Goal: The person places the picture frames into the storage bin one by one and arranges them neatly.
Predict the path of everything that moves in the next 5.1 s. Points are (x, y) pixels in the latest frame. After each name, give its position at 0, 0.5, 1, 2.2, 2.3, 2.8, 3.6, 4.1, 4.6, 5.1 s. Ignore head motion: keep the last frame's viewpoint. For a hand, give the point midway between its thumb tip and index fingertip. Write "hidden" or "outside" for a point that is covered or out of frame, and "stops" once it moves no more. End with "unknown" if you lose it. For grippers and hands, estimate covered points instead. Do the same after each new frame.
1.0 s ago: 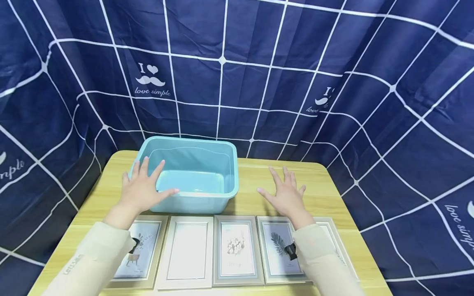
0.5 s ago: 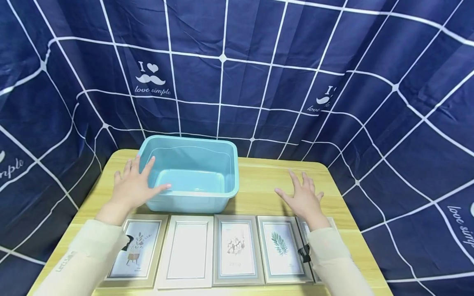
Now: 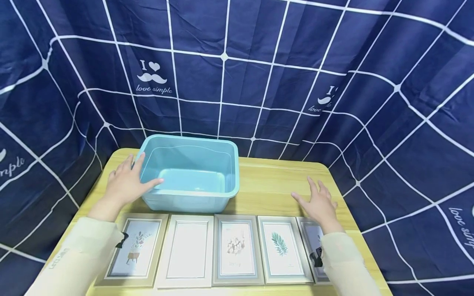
beige picture frame with deer print: (320, 248) (320, 248) (320, 248) (320, 248) (320, 248) (320, 248) (322, 245) (323, 245) (330, 243) (335, 239)
left hand: (158, 166) (146, 164) (142, 165) (137, 166) stops
right hand: (309, 185) (323, 194) (336, 205) (340, 220) (341, 221) (342, 223) (343, 225) (344, 224) (348, 222) (354, 215)

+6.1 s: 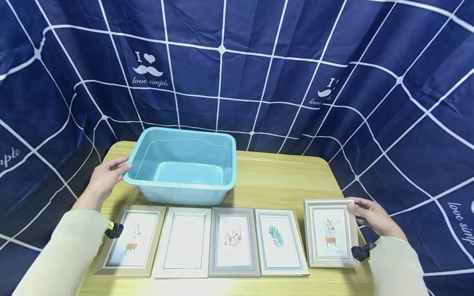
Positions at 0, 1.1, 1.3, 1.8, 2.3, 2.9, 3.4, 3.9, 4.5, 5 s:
beige picture frame with deer print: (331, 233) (334, 202) (331, 195) (321, 174) (306, 153) (281, 135) (257, 127) (239, 127) (224, 141) (219, 154)
right hand: (357, 205) (371, 178) (370, 172) (366, 155) (352, 138) (326, 124) (298, 118) (274, 122) (250, 138) (239, 154)

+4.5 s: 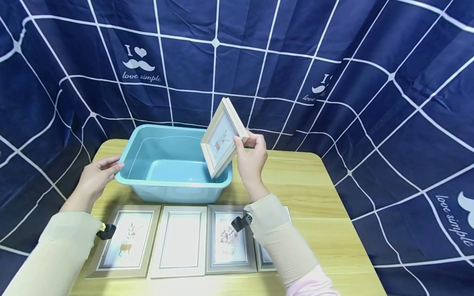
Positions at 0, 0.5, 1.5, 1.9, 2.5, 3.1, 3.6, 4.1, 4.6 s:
beige picture frame with deer print: (222, 138) (217, 150) (220, 158) stops
right hand: (248, 134) (237, 151) (234, 164) (232, 165) (233, 168) (232, 172) (231, 170) (233, 170) (241, 170)

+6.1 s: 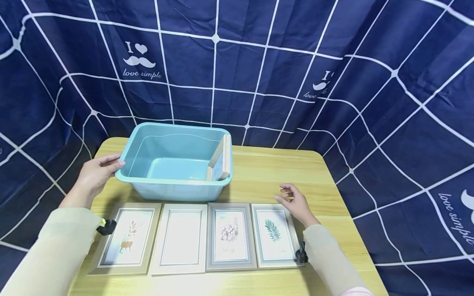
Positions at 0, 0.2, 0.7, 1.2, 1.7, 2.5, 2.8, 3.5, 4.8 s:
picture frame with green leaf print: (276, 234) (276, 234) (276, 234) (276, 234) (276, 233) (284, 228) (286, 224) (290, 222) (291, 173)
right hand: (286, 193) (290, 195) (296, 203) (295, 209) (295, 209) (302, 197) (307, 195) (312, 195) (319, 166)

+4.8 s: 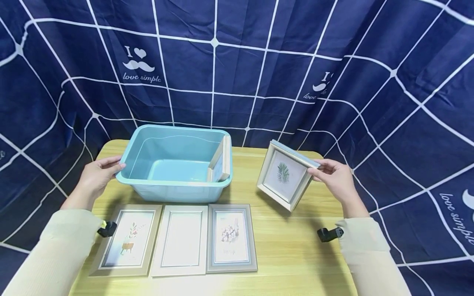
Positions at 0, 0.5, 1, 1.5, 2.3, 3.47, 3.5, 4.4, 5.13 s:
picture frame with green leaf print: (285, 175) (282, 157) (272, 140) (263, 118) (233, 110) (207, 148) (207, 149) (207, 154) (213, 156)
right hand: (318, 167) (315, 153) (304, 136) (293, 119) (260, 111) (223, 152) (222, 153) (217, 160) (221, 165)

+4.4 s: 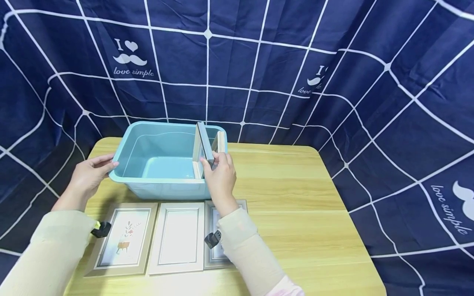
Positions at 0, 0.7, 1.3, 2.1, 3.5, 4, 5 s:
picture frame with green leaf print: (202, 150) (209, 152) (210, 152) stops
right hand: (213, 157) (217, 162) (218, 165) (220, 166) (237, 178) (247, 191) (251, 204)

